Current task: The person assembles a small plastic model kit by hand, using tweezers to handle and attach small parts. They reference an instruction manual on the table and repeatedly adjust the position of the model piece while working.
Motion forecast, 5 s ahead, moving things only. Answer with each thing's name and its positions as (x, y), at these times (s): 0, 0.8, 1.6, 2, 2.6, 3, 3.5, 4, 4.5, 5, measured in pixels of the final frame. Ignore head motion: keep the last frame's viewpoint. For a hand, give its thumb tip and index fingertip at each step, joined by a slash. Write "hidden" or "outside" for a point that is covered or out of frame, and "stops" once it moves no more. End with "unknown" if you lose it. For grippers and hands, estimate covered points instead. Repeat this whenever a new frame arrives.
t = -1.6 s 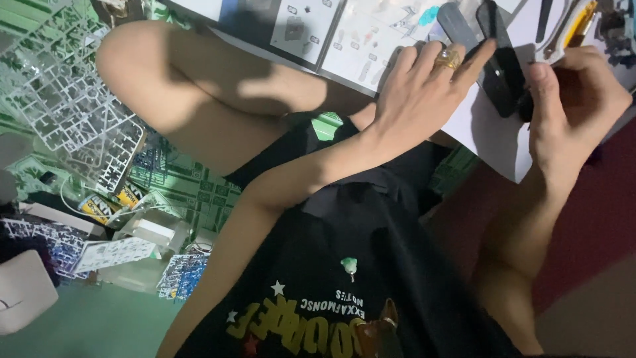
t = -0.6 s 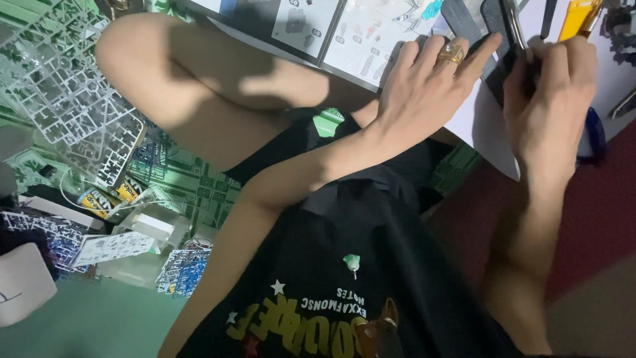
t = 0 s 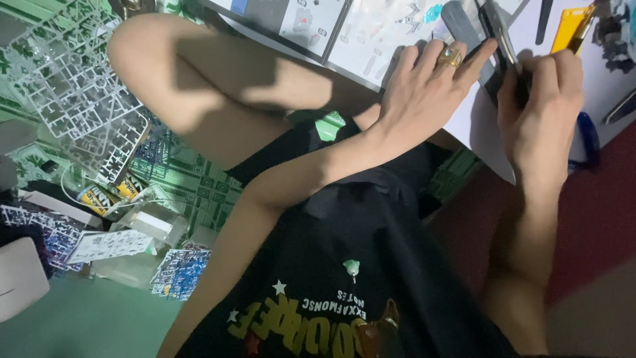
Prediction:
white and gold model sword: (499, 32) (524, 73) (341, 85) (300, 87) (286, 81) (285, 81) (287, 82) (290, 84) (292, 86) (287, 84)
left hand: (456, 65)/(490, 30) (479, 140)/(483, 119) (378, 107)/(387, 99) (329, 98)/(346, 87) (320, 86)/(330, 74) (318, 87)/(328, 72) (319, 86)/(331, 73) (323, 87)/(329, 73) (324, 90)/(333, 78) (318, 91)/(333, 73)
right hand: (513, 75)/(522, 59) (499, 127)/(491, 108) (396, 112)/(405, 103) (422, 38)/(418, 19) (444, 23)/(448, 24) (446, 41)/(447, 27) (438, 57)/(439, 24) (415, 48)/(433, 23) (425, 30)/(426, 22) (428, 58)/(422, 44)

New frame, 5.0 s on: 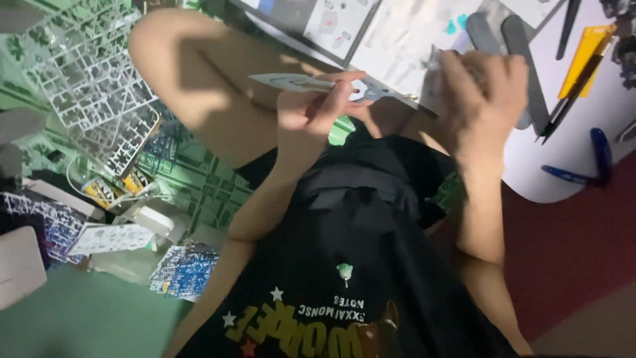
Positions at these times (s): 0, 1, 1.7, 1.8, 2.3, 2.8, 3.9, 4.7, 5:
white and gold model sword: (316, 85) (346, 147) (369, 92) (367, 83) (346, 76) (357, 88) (362, 114) (370, 100) (372, 103)
small gray hilt piece: (434, 57) (403, 141) (410, 125) (406, 111) hidden hidden hidden hidden hidden
small gray hilt piece: hidden (449, 62) (449, 62) (449, 62) (450, 70) (451, 100) (412, 110) stops
left hand: (347, 94)/(363, 76) (386, 153)/(386, 144) (398, 118)/(401, 106) (385, 100)/(386, 93) (366, 93)/(374, 79) (378, 104)/(385, 80) (392, 126)/(392, 107) (391, 119)/(394, 98) (392, 124)/(397, 106)
right hand: (451, 68)/(447, 54) (404, 155)/(418, 132) (409, 128)/(412, 136) (418, 119)/(419, 116) (452, 83)/(471, 68) (447, 109)/(465, 106) (404, 123)/(425, 102) (421, 123)/(431, 108) (418, 129)/(424, 113)

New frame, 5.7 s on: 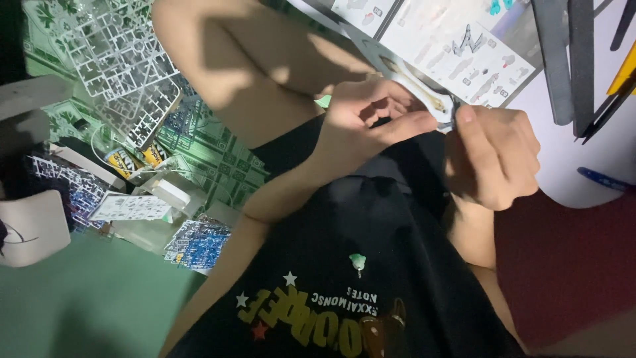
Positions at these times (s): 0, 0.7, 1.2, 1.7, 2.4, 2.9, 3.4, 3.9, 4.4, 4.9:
white and gold model sword: (412, 82) (418, 87) (466, 57) (497, 68) (469, 101) (416, 140) (403, 155) (402, 142) (383, 93) (422, 123)
left hand: (428, 125)/(414, 112) (437, 119)/(431, 111) (442, 112)/(439, 102) (449, 130)/(444, 118) (450, 156)/(446, 140) (448, 174)/(468, 163) (463, 204)/(465, 191) (450, 172)/(459, 159) (424, 111)/(429, 101) (452, 160)/(457, 139)
right hand: (455, 114)/(464, 112) (452, 124)/(460, 116) (457, 117)/(463, 115) (474, 126)/(471, 120) (458, 150)/(466, 138) (460, 162)/(476, 154) (453, 178)/(473, 165) (456, 163)/(468, 144) (598, 71)/(619, 59) (487, 148)/(485, 132)

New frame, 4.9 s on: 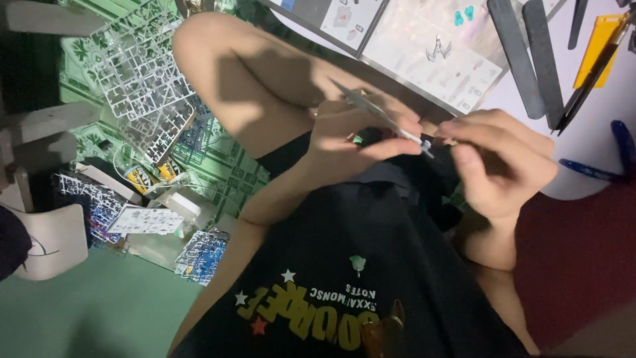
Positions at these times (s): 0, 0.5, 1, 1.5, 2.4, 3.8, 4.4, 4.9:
white and gold model sword: (388, 119) (407, 121) (403, 122) (377, 91) (395, 150) (394, 167) (413, 186) (406, 178)
black-handled hobby knife: (594, 76) (594, 76) (594, 76) (594, 76) (518, 197) (489, 204) stops
left hand: (418, 152)/(416, 129) (419, 168)/(423, 148) (413, 154)/(409, 131) (410, 118)/(415, 103) (433, 150)/(441, 135) (437, 163)/(443, 147) (469, 168)/(474, 144) (454, 174)/(469, 156)
right hand: (452, 141)/(449, 127) (431, 164)/(432, 150) (448, 141)/(449, 131) (595, 76)/(617, 67) (552, 225)/(541, 193) (466, 190)/(481, 168) (465, 186)/(483, 164) (466, 190)/(477, 164)

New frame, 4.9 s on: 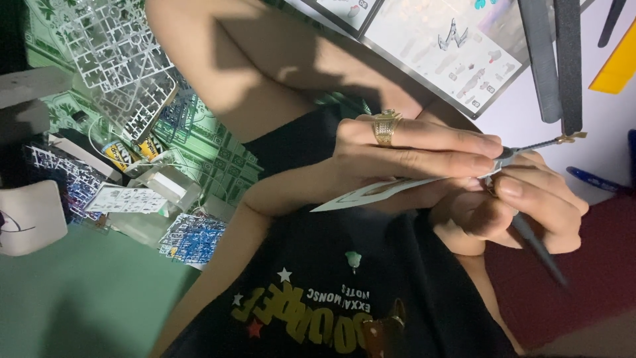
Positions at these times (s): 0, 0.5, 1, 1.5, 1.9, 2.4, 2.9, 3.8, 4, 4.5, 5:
white and gold model sword: (419, 183) (421, 182) (418, 185) (417, 184) (420, 182) (418, 185) (419, 184) (419, 183) (416, 183) (406, 153) (395, 168)
black-handled hobby knife: (526, 233) (527, 230) (522, 230) (521, 229) (531, 227) (524, 228) (522, 230) (520, 228) (523, 228) (566, 190) (567, 203)
left hand: (472, 180)/(494, 166) (466, 182)/(481, 164) (461, 177)/(486, 156) (461, 176)/(484, 153) (461, 176)/(462, 171) (462, 185)/(487, 156) (463, 177)/(486, 157) (463, 178)/(479, 160) (462, 176)/(478, 157) (449, 173)/(463, 142) (447, 192)/(455, 182)
right hand: (494, 210)/(506, 180) (498, 215)/(517, 186) (496, 212)/(514, 183) (491, 209)/(498, 181) (500, 209)/(515, 182) (500, 208)/(513, 181) (490, 209)/(504, 182) (484, 214)/(497, 181) (496, 219)/(503, 188) (517, 157)/(548, 148) (499, 169)/(517, 155)

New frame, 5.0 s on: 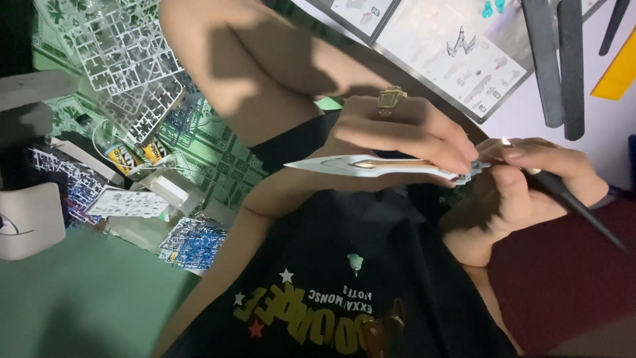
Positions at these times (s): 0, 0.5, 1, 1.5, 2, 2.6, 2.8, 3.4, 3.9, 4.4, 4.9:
white and gold model sword: (397, 166) (435, 106) (451, 101) (451, 102) (456, 104) (456, 106) (457, 104) (425, 105) (358, 88) (347, 89) (381, 74)
black-handled hobby knife: (566, 199) (577, 232) (530, 199) (526, 192) (531, 191) (533, 187) (533, 186) (602, 193) (621, 87) (610, 102) (610, 102)
small gray pointed fin piece: (468, 44) (468, 44) (468, 44) (468, 44) (468, 44) (468, 44) (468, 44) (468, 44) (468, 44) (468, 61) (439, 99)
left hand: (451, 186)/(458, 177) (441, 171)/(442, 168) (434, 177)/(445, 174) (430, 175)/(444, 166) (438, 172)/(449, 164) (437, 175)/(448, 167) (437, 172)/(449, 165) (426, 158)/(432, 149) (400, 126)/(403, 121) (392, 93)/(410, 61) (415, 101)/(432, 63)
right hand: (499, 169)/(516, 155) (529, 223)/(531, 185) (479, 196)/(487, 173) (472, 185)/(483, 162) (473, 181)/(485, 164) (471, 190)/(480, 170) (470, 181)/(480, 163) (561, 137)/(563, 126) outside (469, 67)/(480, 55) (455, 97)/(458, 95)

